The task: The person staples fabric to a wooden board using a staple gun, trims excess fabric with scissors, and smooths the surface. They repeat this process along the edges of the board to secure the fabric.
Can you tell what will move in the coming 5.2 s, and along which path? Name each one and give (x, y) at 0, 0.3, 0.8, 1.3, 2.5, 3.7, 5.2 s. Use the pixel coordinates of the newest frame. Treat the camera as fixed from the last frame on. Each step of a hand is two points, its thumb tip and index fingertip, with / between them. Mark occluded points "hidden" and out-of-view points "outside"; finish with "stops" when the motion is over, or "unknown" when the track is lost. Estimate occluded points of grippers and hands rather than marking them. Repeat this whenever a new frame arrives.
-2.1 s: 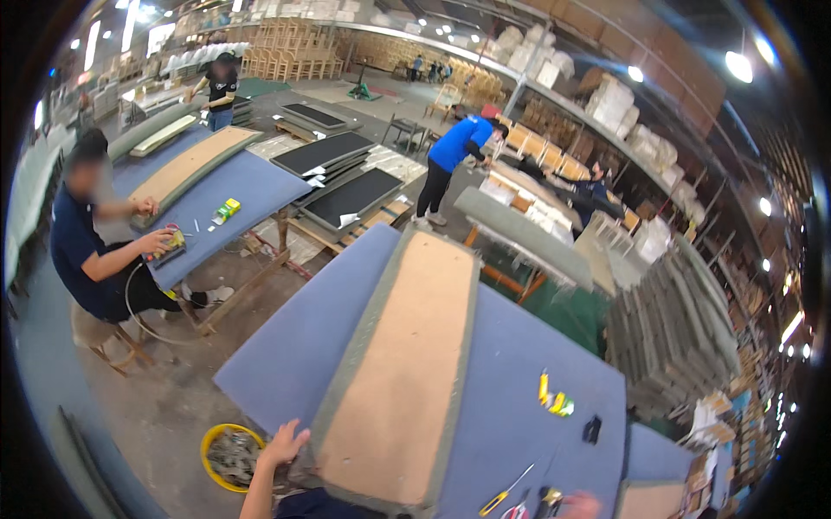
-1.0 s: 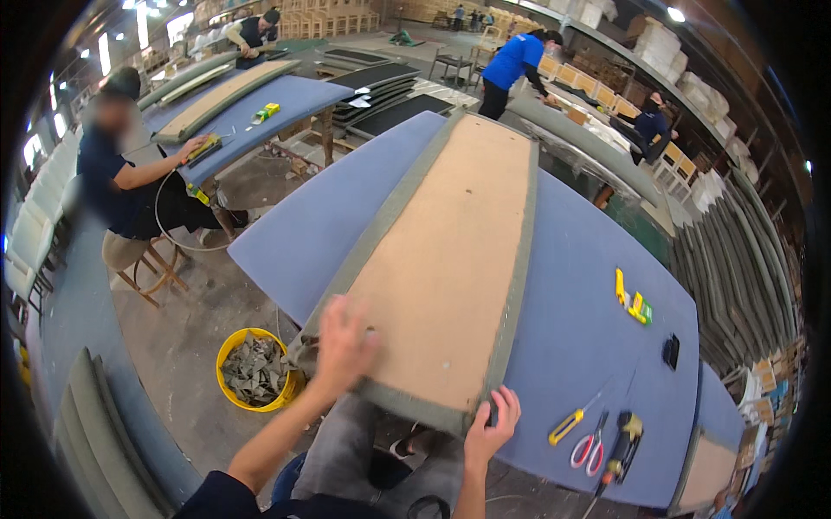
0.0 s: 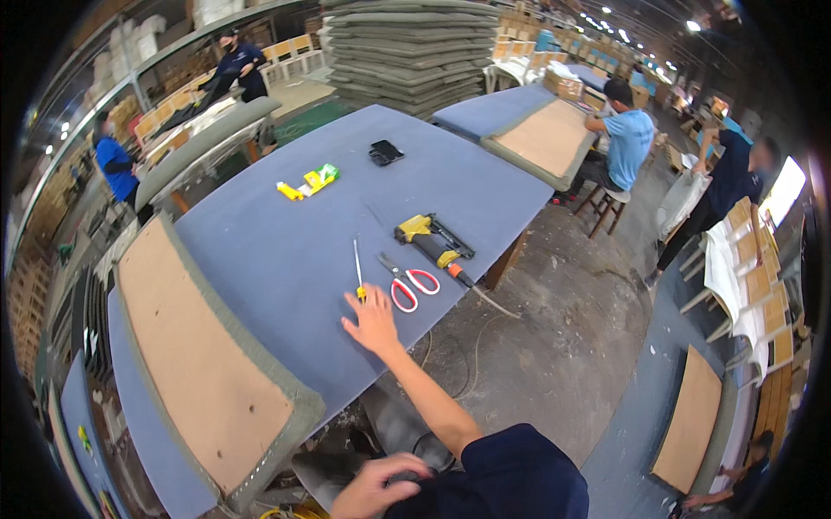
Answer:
wooden board edged with grey-green fabric: (195, 363) (195, 363) (195, 363) (195, 363) (188, 383) (191, 380) (219, 397)
yellow-handled screwdriver: (360, 285) (345, 290) (339, 289) (428, 414) hidden (376, 397) (425, 388)
left hand: (421, 485)/(427, 478) (304, 412)/(292, 395) (294, 406)/(277, 391) (320, 418)/(315, 425) (207, 437)/(192, 452) (196, 434)/(189, 447) (188, 439)/(188, 453)
right hand: (349, 311)/(350, 292) (346, 319)/(343, 308) (344, 311)/(342, 308) (444, 424)/(435, 413) (347, 380)/(346, 357) (396, 407)/(390, 383) (429, 403)/(413, 387)

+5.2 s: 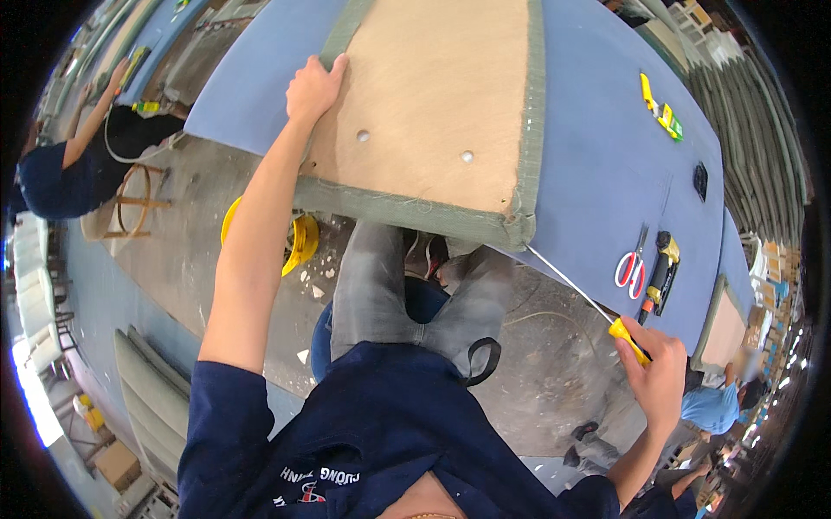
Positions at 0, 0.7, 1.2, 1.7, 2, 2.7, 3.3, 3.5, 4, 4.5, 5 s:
wooden board edged with grey-green fabric: (435, 71) (440, 46) (441, 52) (462, 41) (447, 46) stops
yellow-handled screwdriver: (608, 319) (562, 281) (536, 261) (566, 321) (549, 327) (541, 339) (523, 328) (524, 330) (523, 330) (529, 329) (527, 337)
left hand: (343, 58)/(314, 68) (357, 70)/(331, 71) (355, 71)/(328, 75) (364, 66)/(341, 64) (427, 102)/(414, 76) (518, 230)/(504, 223) (520, 228)/(512, 218) (591, 358)/(703, 363) unknown

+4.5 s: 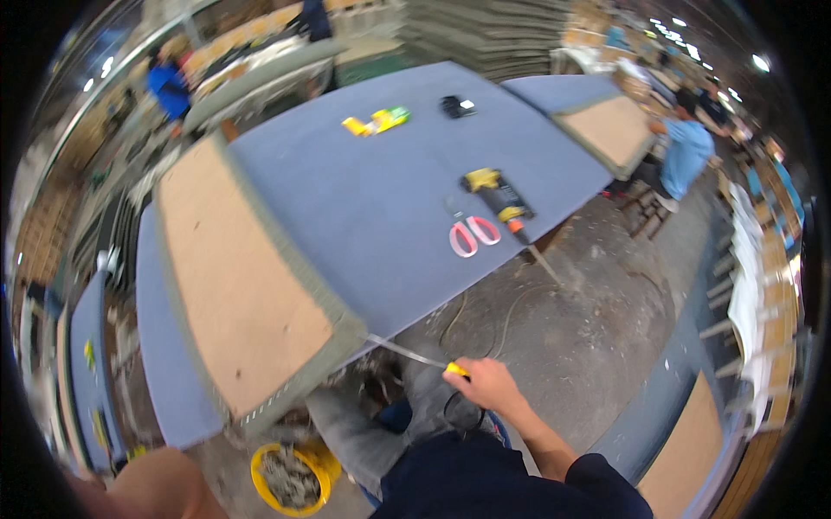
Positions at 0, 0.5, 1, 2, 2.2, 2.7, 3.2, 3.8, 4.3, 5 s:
yellow-handled screwdriver: (441, 366) (450, 370) (450, 374) (456, 361) (463, 354) (440, 289) (396, 235) stops
left hand: (210, 496)/(160, 465) (219, 483)/(182, 448) (226, 463)/(197, 415) (369, 316)/(359, 318) (376, 311)/(366, 309) (376, 308)/(366, 308) (373, 305)/(361, 298) (391, 314)/(386, 308) (391, 296)/(387, 292) (394, 303)/(389, 292)
right hand: (448, 376)/(461, 372) (447, 382)/(458, 377) (460, 380)/(473, 376) (468, 355)/(471, 371) (471, 343)/(460, 373) (461, 271)/(447, 273) (394, 246)/(388, 235) (396, 276)/(369, 275) (394, 266)/(378, 267) (402, 299)/(401, 293)

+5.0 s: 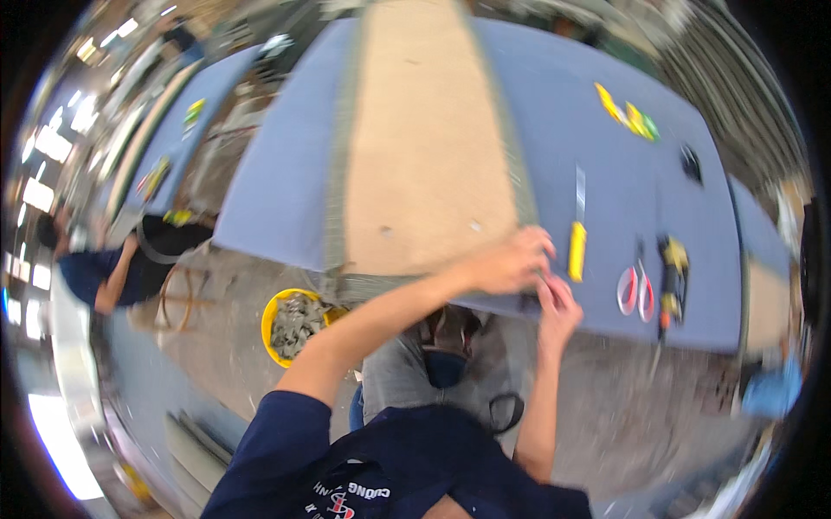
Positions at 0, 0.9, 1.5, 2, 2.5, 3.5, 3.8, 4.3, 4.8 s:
yellow and black pneumatic staple gun: (673, 278) (673, 278) (673, 278) (673, 278) (648, 273) (597, 263) (582, 278) (579, 282) (578, 262)
left hand: (537, 284)/(541, 272) (552, 283)/(554, 270) (539, 277)/(540, 265) (539, 275)/(539, 264) (550, 273)/(550, 259) (538, 273)/(538, 263) (522, 253)/(521, 245) (530, 264)/(530, 257) (534, 265)/(533, 258)
right hand: (541, 284)/(544, 277) (556, 278)/(563, 270) (666, 269)/(683, 263) (662, 273)/(682, 266) (634, 281)/(654, 260) (597, 302)/(608, 283) (569, 290)/(593, 274) (567, 299)/(587, 275) (579, 284)/(593, 249)

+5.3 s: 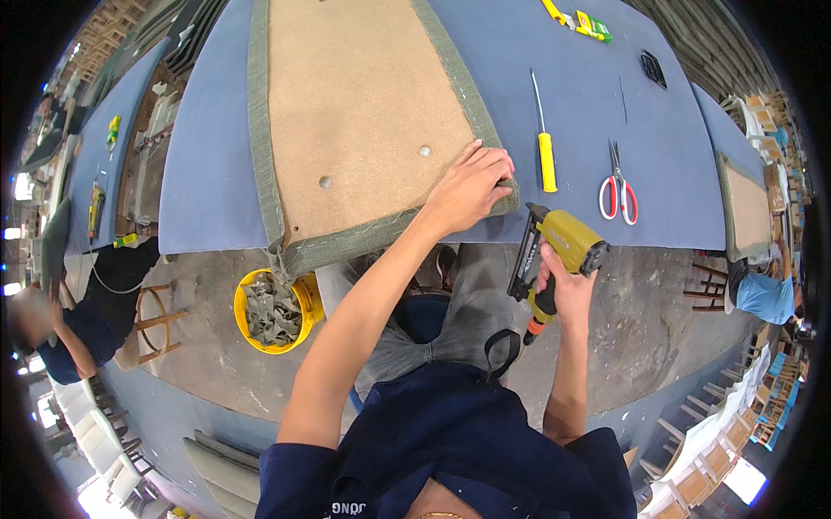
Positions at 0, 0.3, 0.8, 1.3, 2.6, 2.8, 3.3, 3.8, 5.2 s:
wooden board edged with grey-green fabric: (353, 91) (353, 91) (353, 91) (353, 91) (353, 91) (353, 91) (353, 91) (353, 91) (148, 93)
yellow and black pneumatic staple gun: (558, 247) (550, 244) (541, 244) (550, 254) (525, 253) (559, 254) (625, 163) (640, 196) (640, 196)
left hand: (508, 192)/(503, 181) (509, 192)/(505, 181) (509, 199)/(503, 188) (509, 189)/(514, 182) (534, 195)/(539, 180) (523, 201)/(527, 189) (520, 205)/(518, 195) (532, 194)/(521, 177) (113, 268)/(124, 238)
right hand: (543, 248)/(548, 242) (531, 248)/(540, 243) (520, 249)/(529, 240) (530, 250)/(535, 247) (515, 239)/(520, 237) (560, 230)/(560, 229) (621, 168)/(629, 158) (516, 203)/(505, 188) (97, 331)/(66, 239)

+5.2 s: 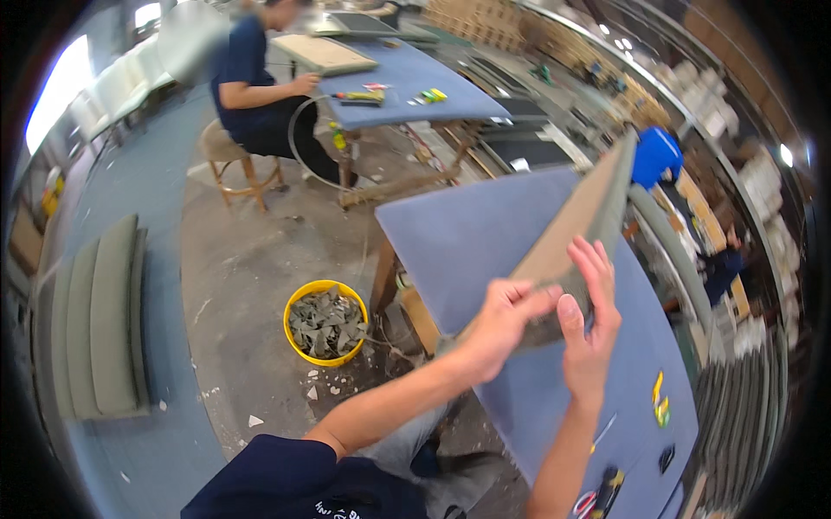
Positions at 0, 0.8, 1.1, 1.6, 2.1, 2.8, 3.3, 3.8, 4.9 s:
wooden board edged with grey-green fabric: (578, 234) (573, 225) (566, 249) (570, 266) (552, 311) (551, 316) (547, 312) (556, 318) (534, 330)
yellow and black pneumatic staple gun: (608, 492) (608, 492) (608, 492) (608, 492) (608, 492) (608, 492) (606, 487) (609, 483) (549, 490)
left hand: (547, 287)/(561, 294) (520, 256)/(534, 265) (545, 298)/(556, 311) (580, 352)/(556, 379) (515, 467)/(508, 464) (517, 468)/(507, 466) (516, 466)/(505, 465) (521, 465)/(509, 465) (512, 464)/(499, 466)
right hand: (551, 303)/(572, 249) (543, 211)/(546, 194) (520, 246)/(518, 242) (587, 267)/(583, 267) (526, 456)/(536, 444) (520, 464)/(529, 448) (595, 492)/(609, 492) (598, 488)/(609, 484) (522, 501)/(544, 486)

